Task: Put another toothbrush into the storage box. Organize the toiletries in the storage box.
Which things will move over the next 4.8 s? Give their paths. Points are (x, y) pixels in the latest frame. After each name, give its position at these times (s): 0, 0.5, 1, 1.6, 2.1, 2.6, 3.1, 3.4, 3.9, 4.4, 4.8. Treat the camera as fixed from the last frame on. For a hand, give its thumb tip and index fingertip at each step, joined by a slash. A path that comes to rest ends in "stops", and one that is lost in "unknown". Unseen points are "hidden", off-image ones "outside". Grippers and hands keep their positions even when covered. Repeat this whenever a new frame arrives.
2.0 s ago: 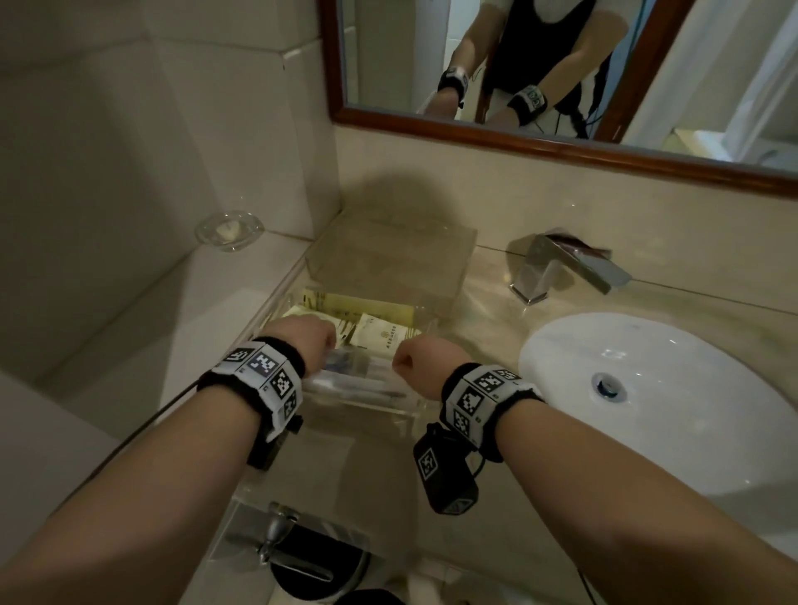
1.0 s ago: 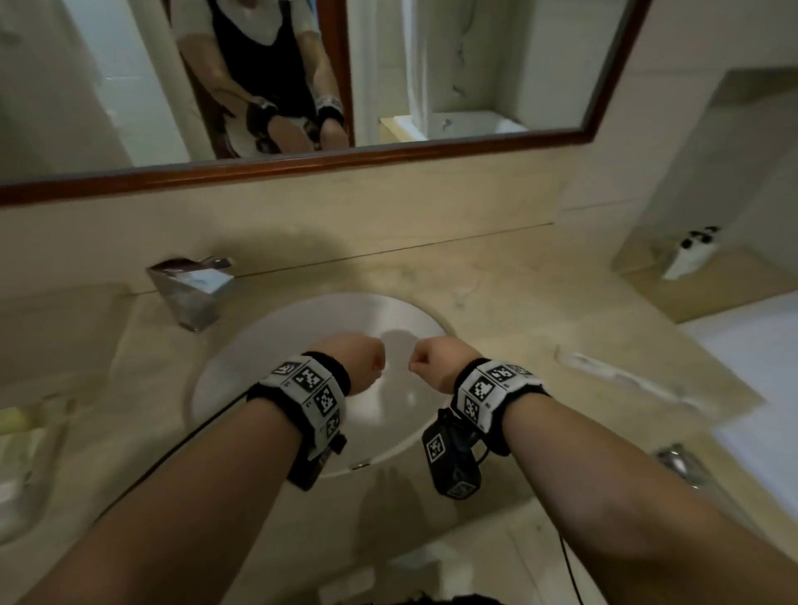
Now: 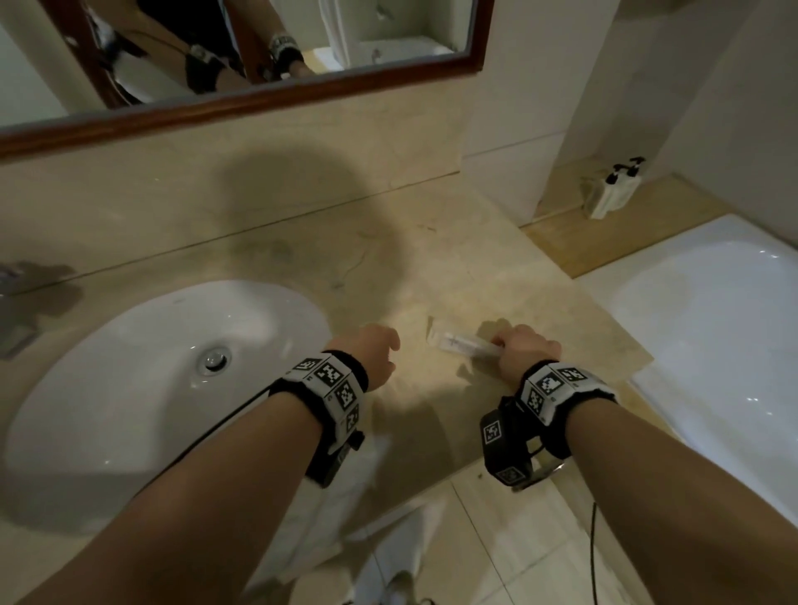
toothbrush in white wrapper: (489, 348) (356, 342) (143, 398) outside outside outside outside outside outside outside outside
left hand: (393, 358)/(396, 342) (329, 348)/(323, 348) (61, 433)/(59, 427) outside outside outside outside outside outside outside outside
right hand: (496, 354)/(493, 346) (364, 348)/(361, 336) (166, 400)/(177, 387) outside outside outside outside outside outside outside outside

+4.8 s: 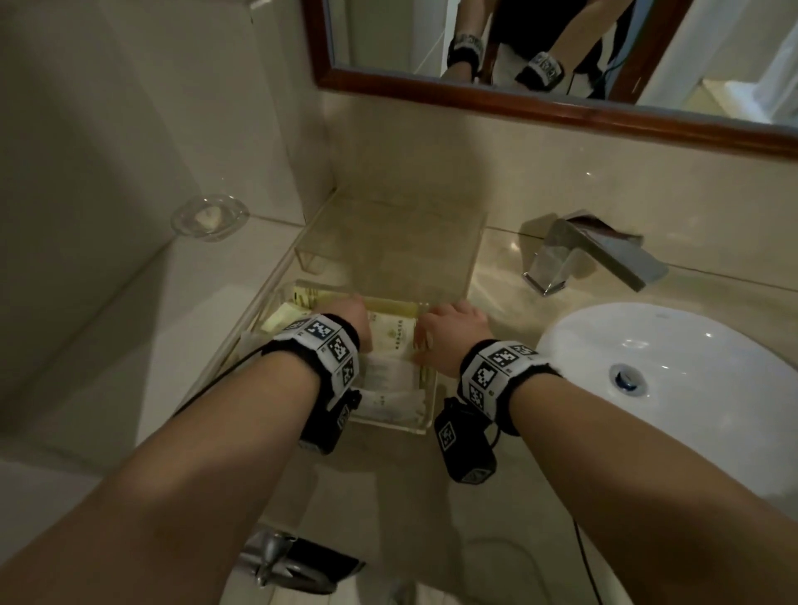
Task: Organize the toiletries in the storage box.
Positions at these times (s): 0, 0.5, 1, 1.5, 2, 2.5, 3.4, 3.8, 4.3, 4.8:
small cream sachet with stripes: (284, 318) (284, 318) (284, 318) (315, 329) (313, 327) (312, 325) (320, 334) (312, 329) (321, 336) (332, 349)
small cream sachet with logo: (394, 333) (393, 338) (392, 338) hidden hidden hidden (423, 324) (423, 324) (399, 337) (374, 349)
left hand: (367, 344)/(353, 315) (368, 326)/(356, 325) (367, 342)/(346, 342) (292, 333)/(297, 303) (305, 338)/(295, 301) (301, 345)/(300, 302) (294, 349)/(317, 310) (308, 344)/(302, 323) (304, 343)/(331, 313) (308, 352)/(348, 332)
right hand: (408, 350)/(414, 332) (416, 344)/(411, 318) (426, 339)/(411, 319) (341, 326)/(345, 326) (332, 345)/(340, 345) (318, 351)/(326, 352) (347, 329)/(351, 322) (324, 345)/(332, 340) (367, 326)/(359, 322) (382, 359)/(355, 331)

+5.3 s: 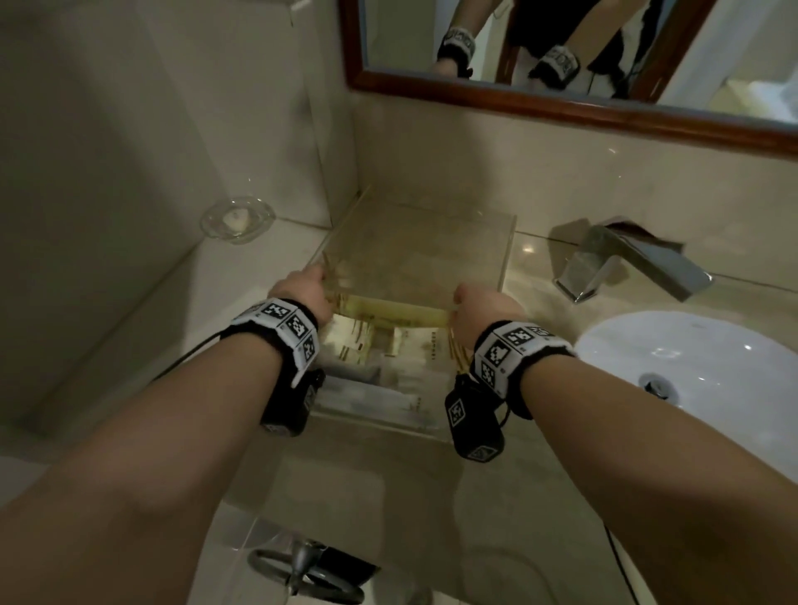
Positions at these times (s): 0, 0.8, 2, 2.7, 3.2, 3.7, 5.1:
small cream sachet with stripes: (347, 339) (347, 339) (343, 345) (322, 347) (316, 350) (338, 345) (338, 345)
small cream sachet with logo: (424, 344) (424, 344) (400, 368) (426, 377) (426, 377) (426, 377) (435, 350)
left hand: (332, 299)/(320, 273) (349, 303)/(348, 290) (325, 337)/(330, 327) (283, 346)/(305, 322) (276, 349)/(288, 345) (321, 388)/(326, 373) (405, 333)/(398, 322)
right hand: (459, 314)/(457, 303) (425, 329)/(422, 317) (388, 357)/(385, 338) (358, 368)/(360, 366) (372, 364)/(362, 357) (421, 407)/(424, 390) (470, 339)/(465, 333)

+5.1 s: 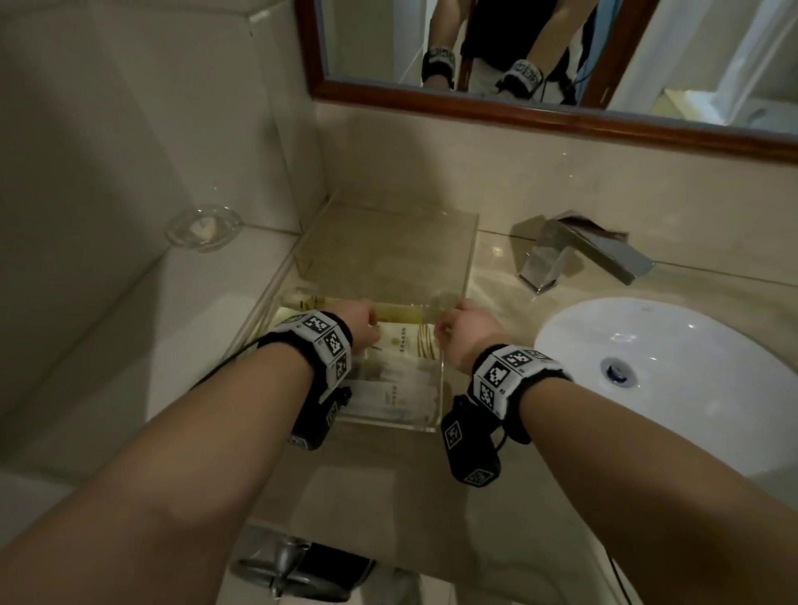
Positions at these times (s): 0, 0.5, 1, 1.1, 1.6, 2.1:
small cream sachet with stripes: (287, 318) (287, 318) (287, 318) (287, 318) (291, 334) (328, 333)
small cream sachet with logo: (405, 339) (384, 339) (384, 339) (384, 339) hidden hidden
left hand: (377, 329)/(370, 320) (312, 306)/(295, 291) (301, 307)/(299, 292) (278, 315)/(279, 288) (283, 328)/(289, 315) (323, 321)/(325, 314)
right hand: (439, 330)/(435, 326) (427, 329)/(429, 314) (420, 314)/(419, 293) (391, 310)/(381, 303) (338, 341)/(338, 332) (353, 349)/(356, 349)

